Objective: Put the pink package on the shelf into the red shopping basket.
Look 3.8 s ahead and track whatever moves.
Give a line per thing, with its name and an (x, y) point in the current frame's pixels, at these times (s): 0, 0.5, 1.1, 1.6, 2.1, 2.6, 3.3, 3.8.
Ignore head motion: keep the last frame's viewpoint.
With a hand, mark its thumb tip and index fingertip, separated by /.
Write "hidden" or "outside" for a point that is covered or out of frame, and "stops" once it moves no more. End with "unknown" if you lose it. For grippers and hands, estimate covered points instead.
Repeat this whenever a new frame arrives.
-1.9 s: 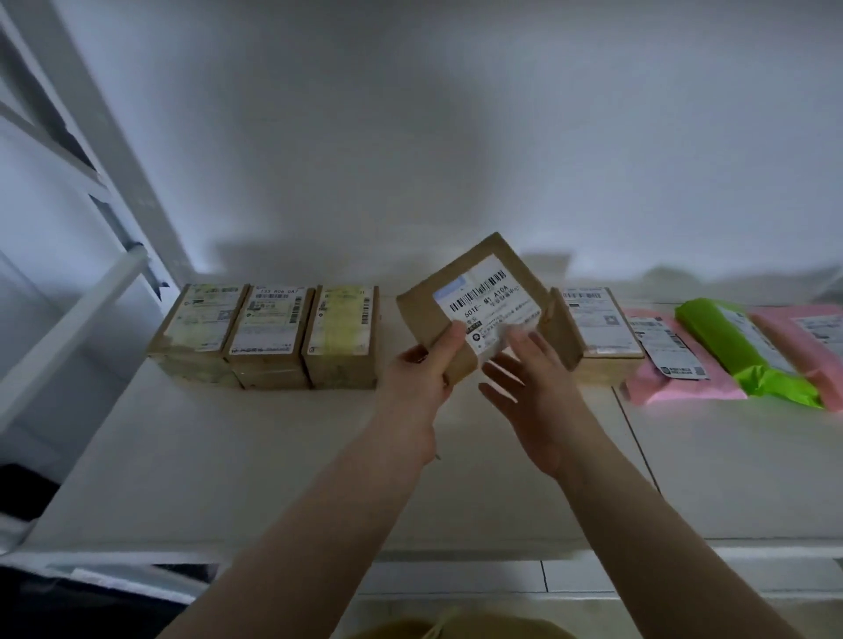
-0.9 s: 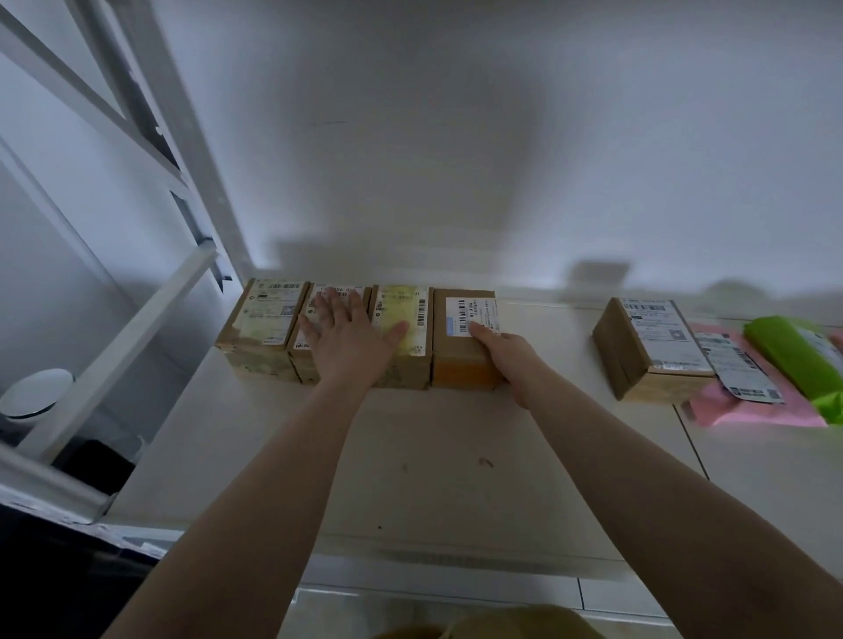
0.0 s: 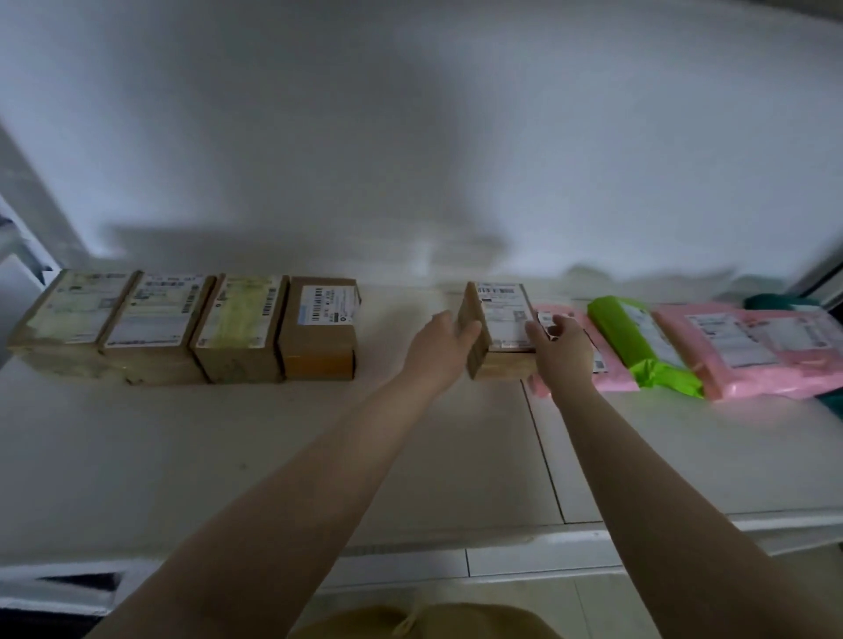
cardboard box with large white label: (501, 328) (481, 312) (438, 312) (430, 313) (391, 328) (382, 324) stops
flat pink mailer bag: (593, 356) (593, 356) (593, 356) (593, 356) (593, 356) (593, 356) (574, 338) (573, 341)
left hand: (476, 319)/(453, 312) (477, 323)/(449, 330) (427, 338)/(403, 323) (401, 307)/(371, 292) (371, 319)/(324, 288) (441, 309)/(420, 276) (568, 352)/(563, 340) (567, 358)/(548, 349)
right hand: (531, 320)/(544, 323) (497, 341)/(509, 334) (458, 347)/(468, 310) (458, 321)/(452, 321) (412, 320)/(405, 332) (510, 320)/(497, 332) (587, 368)/(586, 357) (582, 355)/(571, 352)

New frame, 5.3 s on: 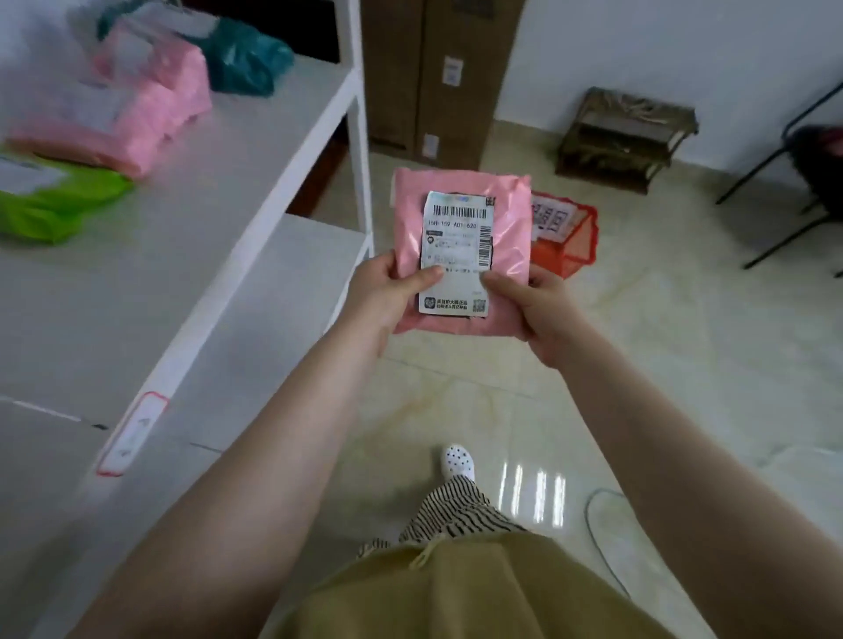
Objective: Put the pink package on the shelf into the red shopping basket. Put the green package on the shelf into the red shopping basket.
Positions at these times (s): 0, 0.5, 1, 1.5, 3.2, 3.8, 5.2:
flat pink mailer bag: (461, 252) (656, 252) (667, 168) (683, 90) (545, 259) (587, 149) hidden
left hand: (440, 270)/(433, 262) (651, 256)/(641, 251) (659, 170)/(657, 166) (677, 86)/(668, 89) (544, 259)/(532, 277) (550, 150)/(550, 148) (193, 138)/(202, 159)
right hand: (476, 276)/(480, 276) (676, 283)/(670, 277) (690, 182)/(685, 189) (710, 101)/(705, 109) (550, 255)/(544, 274) (580, 149)/(574, 153) (210, 117)/(226, 136)

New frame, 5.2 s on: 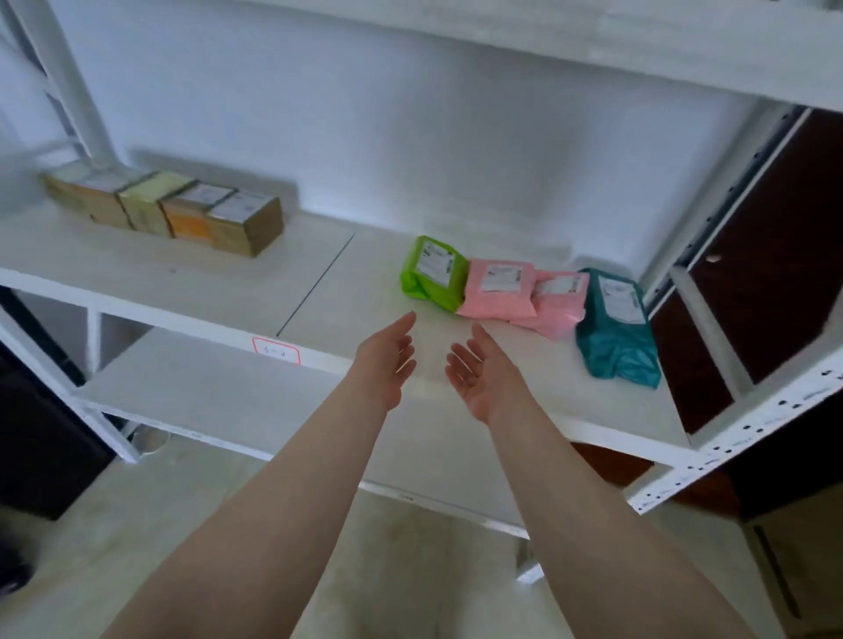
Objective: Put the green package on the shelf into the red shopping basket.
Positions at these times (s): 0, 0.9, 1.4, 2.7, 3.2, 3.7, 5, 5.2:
lime green mailer bag: (435, 271) (431, 260) (333, 216) (297, 202) (303, 223) (294, 239) stops
left hand: (421, 317)/(417, 328) (424, 262)/(415, 277) (314, 228)/(317, 228) (266, 213)/(277, 209) (278, 228)/(285, 245) (270, 241)/(274, 254) (472, 277)/(464, 295) (485, 283)/(482, 294)
right hand: (463, 326)/(460, 340) (441, 281)/(432, 296) (350, 237)/(354, 244) (303, 223)/(308, 218) (312, 242)/(316, 243) (305, 249)/(313, 262) (491, 290)/(484, 312) (500, 295)/(493, 309)

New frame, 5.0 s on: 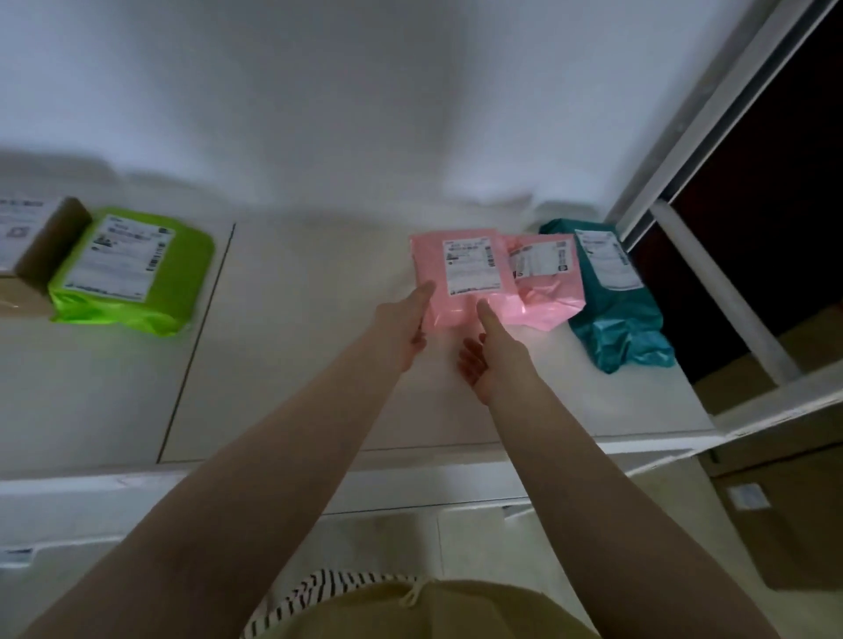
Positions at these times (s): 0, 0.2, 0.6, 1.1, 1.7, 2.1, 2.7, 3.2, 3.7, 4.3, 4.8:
pink mailer bag: (465, 277) (467, 276) (466, 281) (414, 281) (409, 266) (410, 260) (353, 269) (246, 268) (237, 266) stops
left hand: (437, 283)/(433, 311) (457, 287)/(454, 300) (453, 295)/(451, 306) (392, 326)/(387, 327) (395, 303)/(389, 288) (392, 304)/(388, 284) (324, 308)/(324, 301) (211, 294)/(219, 309) (208, 277)/(256, 320) (272, 277)/(312, 353) (468, 249)/(456, 293)
right hand: (470, 299)/(466, 331) (480, 300)/(473, 320) (479, 303)/(471, 315) (457, 313)/(451, 304) (460, 306)/(454, 288) (460, 307)/(457, 286) (396, 302)/(393, 293) (264, 283)/(261, 279) (241, 279)/(253, 275) (294, 254)/(299, 279) (512, 270)/(508, 315)

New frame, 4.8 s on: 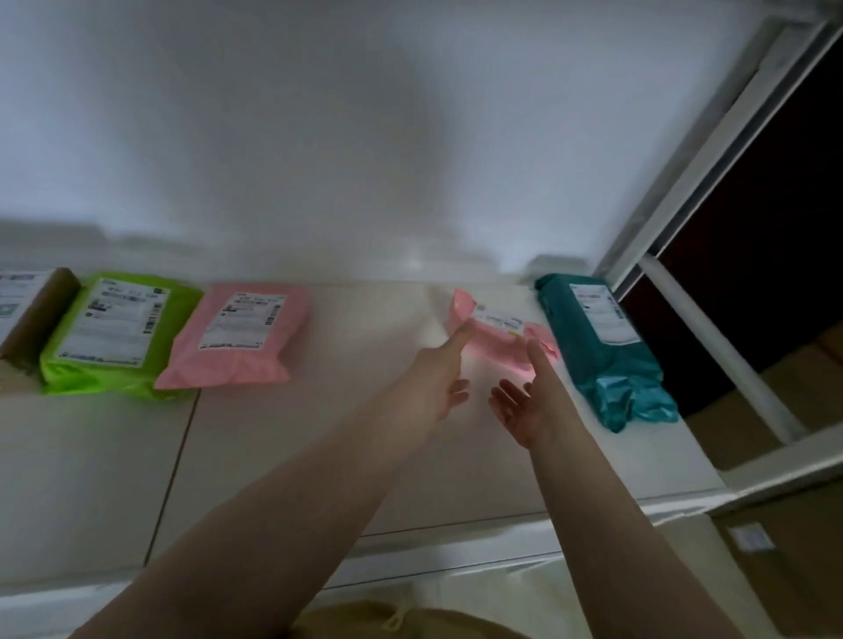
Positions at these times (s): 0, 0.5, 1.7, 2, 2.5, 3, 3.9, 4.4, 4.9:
pink mailer bag with yellow-marked label: (502, 335) (497, 333) (465, 351) (457, 357) (456, 352) (423, 333) (349, 328) stops
left hand: (474, 316)/(460, 356) (510, 343)/(504, 342) (441, 366)/(423, 348) (419, 368)/(421, 360) (411, 348)/(416, 357) (384, 343)/(380, 343) (343, 354)/(345, 362) (329, 348)/(355, 386) (337, 345)/(347, 374)
right hand: (517, 334)/(513, 375) (544, 340)/(532, 347) (518, 348)/(507, 336) (513, 359)/(503, 342) (523, 367)/(497, 339) (494, 328)/(479, 315) (367, 343)/(369, 355) (360, 326)/(360, 345) (375, 336)/(385, 339)

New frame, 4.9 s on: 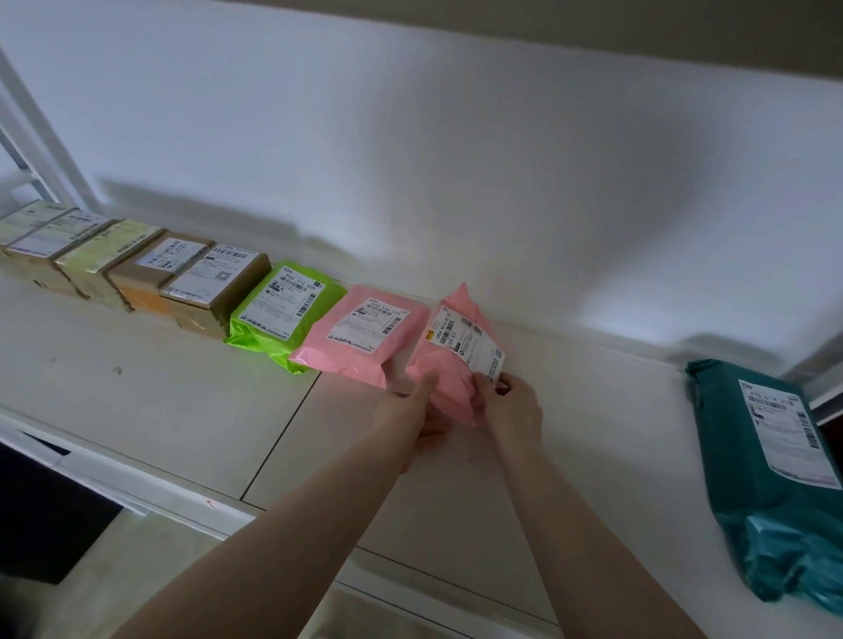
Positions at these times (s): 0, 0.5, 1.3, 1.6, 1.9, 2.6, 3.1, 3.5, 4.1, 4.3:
dark teal-green mailer bag: (767, 474) (767, 474) (760, 469) (758, 471) (691, 459) (589, 404) (565, 400) (569, 399) (654, 435) outside
left hand: (437, 370)/(438, 400) (445, 361)/(430, 381) (705, 431)/(676, 459) (774, 450)/(747, 478) (742, 446)/(683, 462) (592, 423)/(575, 402) (560, 427)/(546, 396) (556, 418)/(548, 400) (621, 475)/(606, 457) outside
right hand: (477, 372)/(488, 377) (462, 359)/(469, 381) (821, 429)/(840, 446) (816, 475)/(841, 503) (743, 490)/(783, 497) (644, 427)/(658, 403) (615, 431)/(633, 398) (620, 432)/(638, 397) (722, 576)/(706, 539) outside

